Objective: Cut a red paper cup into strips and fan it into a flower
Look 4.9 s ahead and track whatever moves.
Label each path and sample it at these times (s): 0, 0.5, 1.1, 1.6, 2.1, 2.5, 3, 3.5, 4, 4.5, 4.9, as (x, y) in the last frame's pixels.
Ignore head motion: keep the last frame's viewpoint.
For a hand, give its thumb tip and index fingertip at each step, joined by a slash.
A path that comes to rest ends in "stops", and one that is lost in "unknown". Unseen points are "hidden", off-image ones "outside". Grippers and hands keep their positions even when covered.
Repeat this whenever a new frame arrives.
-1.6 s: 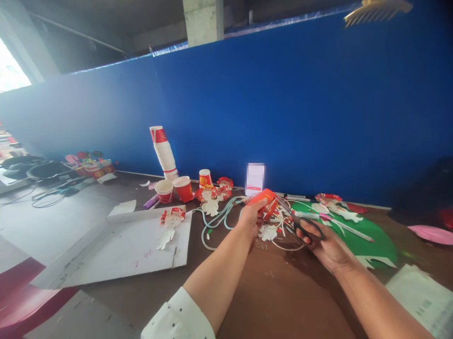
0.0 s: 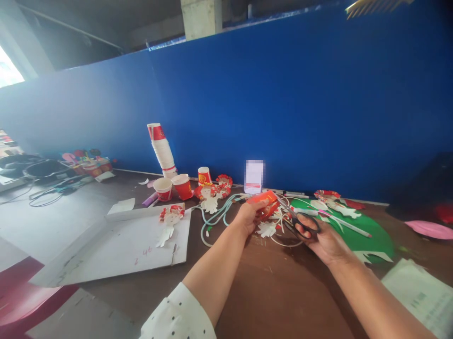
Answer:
black-handled scissors: (296, 219) (293, 218) (292, 219) (289, 219) (286, 222) (287, 220) (288, 220) (286, 221) (286, 221) (281, 225) (282, 224)
right hand: (298, 215)/(292, 216) (292, 220)/(289, 220) (293, 219)/(288, 218) (289, 218)/(286, 218) (281, 223)/(278, 220) (284, 220)/(279, 219) (284, 220)/(281, 220) (284, 220)/(278, 219) (281, 220)/(284, 229) (278, 230)/(274, 218) (279, 221)/(274, 220)

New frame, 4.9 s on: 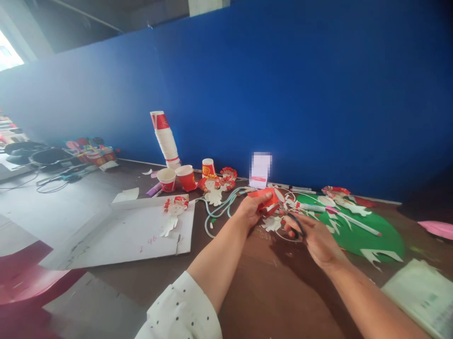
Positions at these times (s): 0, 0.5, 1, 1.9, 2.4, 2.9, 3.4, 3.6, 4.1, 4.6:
red paper cup: (268, 199) (271, 201) (269, 201) (273, 201) (271, 203) (272, 209) (271, 211) stops
left hand: (272, 194)/(271, 193) (277, 197)/(275, 195) (275, 196)/(274, 195) (277, 198)/(276, 196) (277, 198)/(276, 196) (268, 203)/(269, 202) (275, 203)/(275, 201) stops
right hand: (286, 217)/(281, 214) (289, 215)/(287, 221) (287, 215)/(288, 224) (287, 214)/(286, 220) (286, 215)/(291, 229) (288, 229)/(282, 218) (290, 220)/(285, 224) (289, 221)/(287, 227) (288, 222)/(293, 235) (289, 222)/(286, 227)

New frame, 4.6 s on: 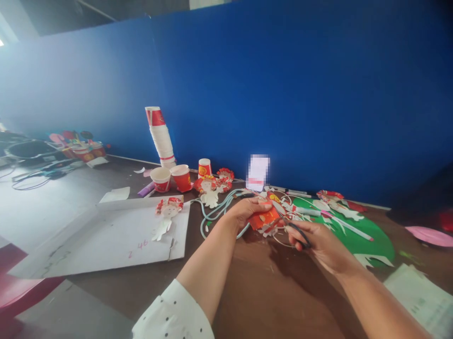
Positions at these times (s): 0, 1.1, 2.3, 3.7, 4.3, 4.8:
red paper cup: (268, 216) (269, 215) (273, 218) (272, 216) (273, 213) (263, 195)
left hand: (273, 206)/(273, 207) (275, 209)/(274, 209) (280, 214)/(278, 211) (281, 216)/(278, 212) (276, 211)/(276, 208) (265, 191)/(265, 190)
right hand: (287, 226)/(284, 231) (286, 228)/(285, 236) (287, 224)/(291, 238) (287, 226)/(294, 239) (290, 227)/(282, 226) unknown

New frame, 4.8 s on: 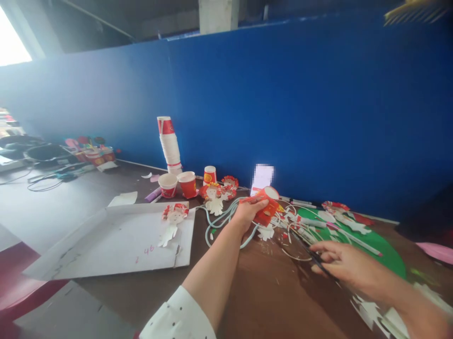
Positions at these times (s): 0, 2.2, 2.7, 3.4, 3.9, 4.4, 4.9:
red paper cup: (268, 204) (317, 227) (314, 223) stops
black-handled scissors: hidden (280, 252) (280, 252) (280, 252) (280, 252) (270, 241) (272, 238)
red and white paper cup panel: hidden (290, 230) (290, 215) (288, 236) (286, 237) (265, 217) (265, 217)
left hand: (270, 201)/(270, 200) (291, 220)/(283, 218) (292, 214)/(295, 219) (289, 220)/(284, 222) (293, 227)/(286, 225) (267, 206)/(265, 205) (266, 206)/(265, 205)

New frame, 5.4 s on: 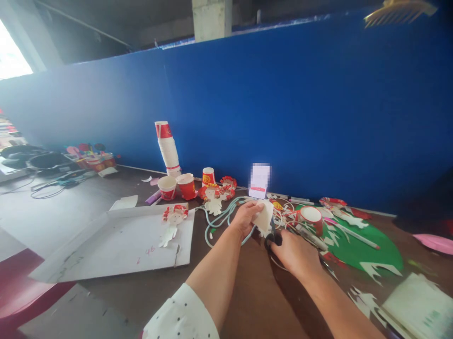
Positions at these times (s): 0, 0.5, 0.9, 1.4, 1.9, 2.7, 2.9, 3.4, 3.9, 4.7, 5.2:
black-handled scissors: (273, 237) (285, 236) (294, 236) (295, 239) (292, 239) (290, 237) stops
red and white paper cup panel: (263, 216) (263, 213) (265, 217) (266, 221) stops
left hand: (265, 205)/(263, 206) (267, 207)/(266, 206) (269, 211)/(270, 210) (272, 215)/(273, 215) (273, 218)/(273, 218) (274, 218)/(274, 218) (274, 217)/(274, 218) (273, 218)/(273, 218) (274, 220)/(273, 219) (274, 218)/(273, 218) (272, 215)/(271, 214)
right hand: (271, 239)/(275, 239) (288, 234)/(286, 228) (289, 233)/(287, 226) (292, 237)/(284, 235) (290, 243)/(282, 233) (290, 242)/(285, 232) (287, 241)/(282, 235) (290, 237)/(282, 239) (293, 247)/(289, 234) (288, 242)/(285, 233) (287, 240)/(284, 233)

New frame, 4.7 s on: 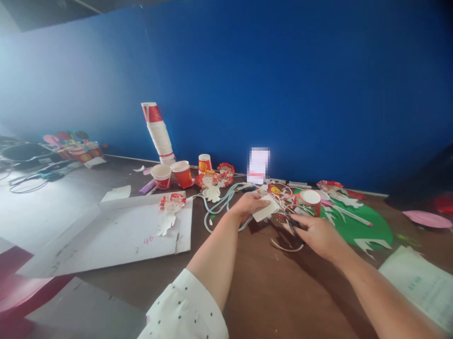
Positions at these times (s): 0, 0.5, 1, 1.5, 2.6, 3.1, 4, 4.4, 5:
red paper cup: (310, 202) (310, 202) (310, 202) (310, 202) (303, 199) (287, 191) (303, 201) (293, 200) (295, 202)
black-handled scissors: (289, 220) (288, 221) (296, 220) (307, 229) (311, 242) hidden hidden hidden hidden
red and white paper cup panel: (266, 208) (265, 207) (265, 203) (272, 203) (290, 245) stops
right hand: (287, 224)/(283, 217) (286, 223)/(283, 216) (298, 226)/(297, 223) (308, 234)/(316, 230) (311, 205)/(309, 191) (300, 205)/(293, 206) (317, 204)/(312, 204) (307, 206)/(306, 205) (309, 205)/(305, 205)

